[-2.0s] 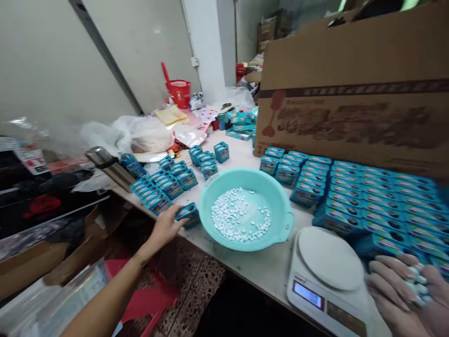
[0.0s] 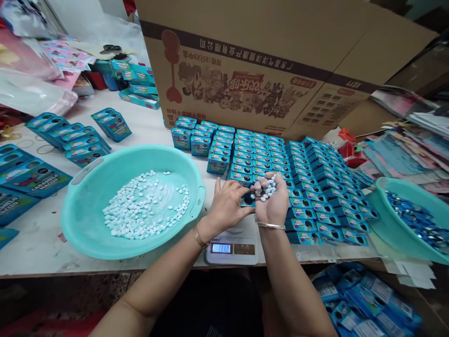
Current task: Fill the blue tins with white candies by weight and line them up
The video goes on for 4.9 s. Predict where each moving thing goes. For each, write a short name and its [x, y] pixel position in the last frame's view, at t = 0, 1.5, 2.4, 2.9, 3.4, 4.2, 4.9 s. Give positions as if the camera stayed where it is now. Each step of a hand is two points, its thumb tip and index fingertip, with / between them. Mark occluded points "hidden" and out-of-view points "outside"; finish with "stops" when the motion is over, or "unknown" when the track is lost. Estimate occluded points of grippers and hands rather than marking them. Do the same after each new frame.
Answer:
blue candy tin: [248, 198] [244, 208] [248, 206] [248, 204] [244, 210] [246, 201] [241, 167]
handful of white candies: [267, 189] [310, 236] [297, 197] [274, 184] [311, 224] [301, 212] hidden
left hand: [253, 208]/[252, 193] [240, 212]/[240, 188] [239, 214]/[243, 203] [243, 214]/[248, 194] [219, 200]/[208, 170] [245, 211]/[244, 198] [240, 179]/[237, 171]
right hand: [278, 169]/[269, 178] [315, 220]/[319, 224] [299, 186]/[295, 191] [277, 171]/[271, 176] [312, 214]/[313, 218] [304, 202]/[297, 207] [238, 159]/[251, 168]

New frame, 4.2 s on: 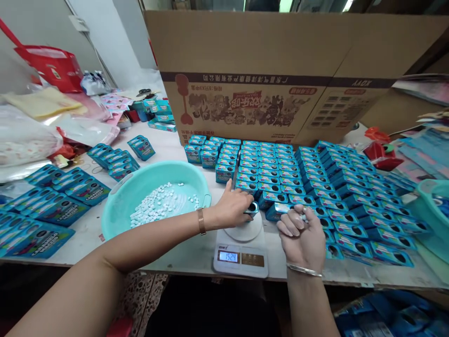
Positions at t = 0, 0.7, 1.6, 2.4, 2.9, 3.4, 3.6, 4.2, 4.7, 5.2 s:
blue candy tin: [250, 209] [239, 175] [192, 156] stops
blue candy tin: [143, 145] [143, 145] [143, 145] [198, 173] [255, 203] [245, 211] stops
blue candy tin: [142, 151] [142, 151] [142, 151] [193, 183] [248, 218] [229, 222] [187, 261] [185, 269] [198, 257] [198, 245]
handful of white candies: [303, 218] hidden hidden hidden hidden [318, 248] [303, 225] [279, 196] [287, 197] [293, 209]
left hand: [251, 219]/[249, 206] [241, 187]/[239, 180] [193, 160]/[198, 149] unknown
right hand: [305, 207]/[299, 213] [236, 168]/[249, 175] unknown

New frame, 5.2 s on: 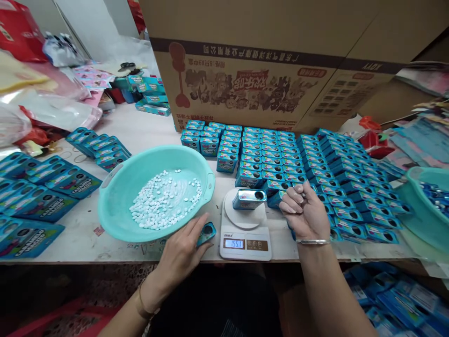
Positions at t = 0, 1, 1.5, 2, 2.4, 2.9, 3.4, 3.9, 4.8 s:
blue candy tin: [249, 199] [244, 187] [150, 182] [146, 169] [163, 182] [222, 183] [252, 201] [250, 201] [254, 200]
handful of white candies: [303, 197] hidden hidden hidden hidden hidden [334, 221] hidden hidden
left hand: [207, 237]/[208, 214] [242, 198]/[247, 177] [140, 186]/[152, 171] [145, 174]/[149, 156] [168, 188]/[175, 167] [220, 189]/[227, 170] [245, 215]/[255, 163] [236, 207]/[238, 155] [252, 211]/[253, 189]
right hand: [301, 175]/[301, 192] [324, 207]/[321, 219] [308, 198]/[310, 211] [299, 189]/[302, 204] [185, 176]/[171, 169] [243, 166]/[244, 177] [339, 204]/[327, 215] unknown

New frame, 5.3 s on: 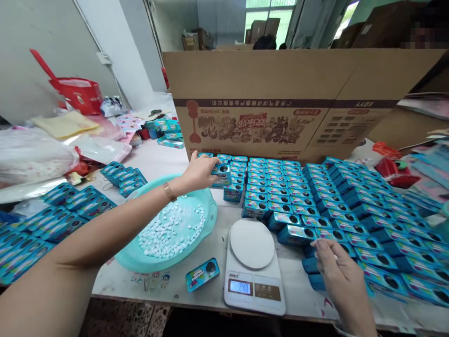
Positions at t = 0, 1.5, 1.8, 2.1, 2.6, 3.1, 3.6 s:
blue candy tin: [220, 174] [215, 183] stops
blue candy tin: [202, 274] [261, 237] [257, 239] [257, 239] [257, 237] [260, 239] [168, 209]
handful of white candies: hidden [333, 275] [322, 263] [315, 248] [297, 225] [308, 234] hidden
left hand: [218, 176]/[218, 168] [257, 242]/[269, 211] [243, 247]/[234, 198] [227, 257]/[215, 211] [261, 251]/[254, 210] [259, 245]/[261, 234] [164, 215]/[164, 207]
right hand: [318, 242]/[312, 247] [329, 261]/[334, 271] [318, 251]/[321, 255] [313, 232]/[317, 240] [295, 209]/[296, 217] [303, 216]/[307, 224] [291, 225]/[299, 232]

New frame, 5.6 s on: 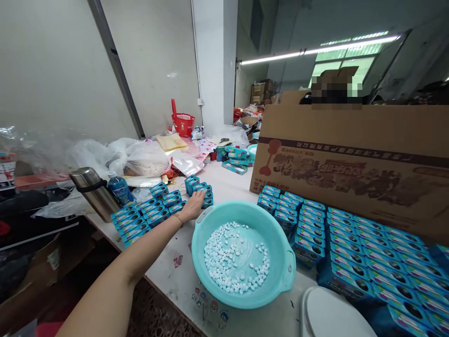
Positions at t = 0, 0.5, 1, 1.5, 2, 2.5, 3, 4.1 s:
blue candy tin: [206, 197] [207, 193] [230, 175] [382, 329] [361, 321] [361, 321] [361, 321] [241, 241]
blue candy tin: [207, 202] [207, 200] [225, 184] outside outside outside hidden [283, 334]
left hand: [208, 206]/[209, 194] [208, 207]/[208, 200] [231, 195]/[226, 168] outside/[401, 316] outside outside outside/[330, 321] [237, 240]/[241, 238]

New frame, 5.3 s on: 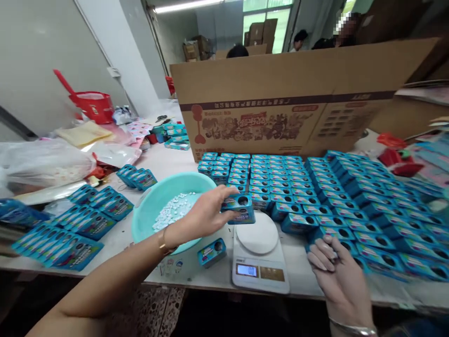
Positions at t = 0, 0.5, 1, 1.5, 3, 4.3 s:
blue candy tin: [238, 209] [260, 225] [260, 225] [266, 224] [253, 218] [261, 225]
handful of white candies: hidden hidden hidden [345, 264] [335, 261] [331, 254]
left hand: [236, 212]/[239, 197] [257, 238]/[260, 186] [256, 233]/[252, 180] [266, 234]/[270, 201] [254, 225]/[252, 212] [259, 235]/[262, 213]
right hand: [327, 236]/[332, 245] [346, 250]/[350, 258] [341, 247]/[347, 255] [340, 245]/[344, 254] [326, 239]/[331, 247] [326, 235]/[329, 244]

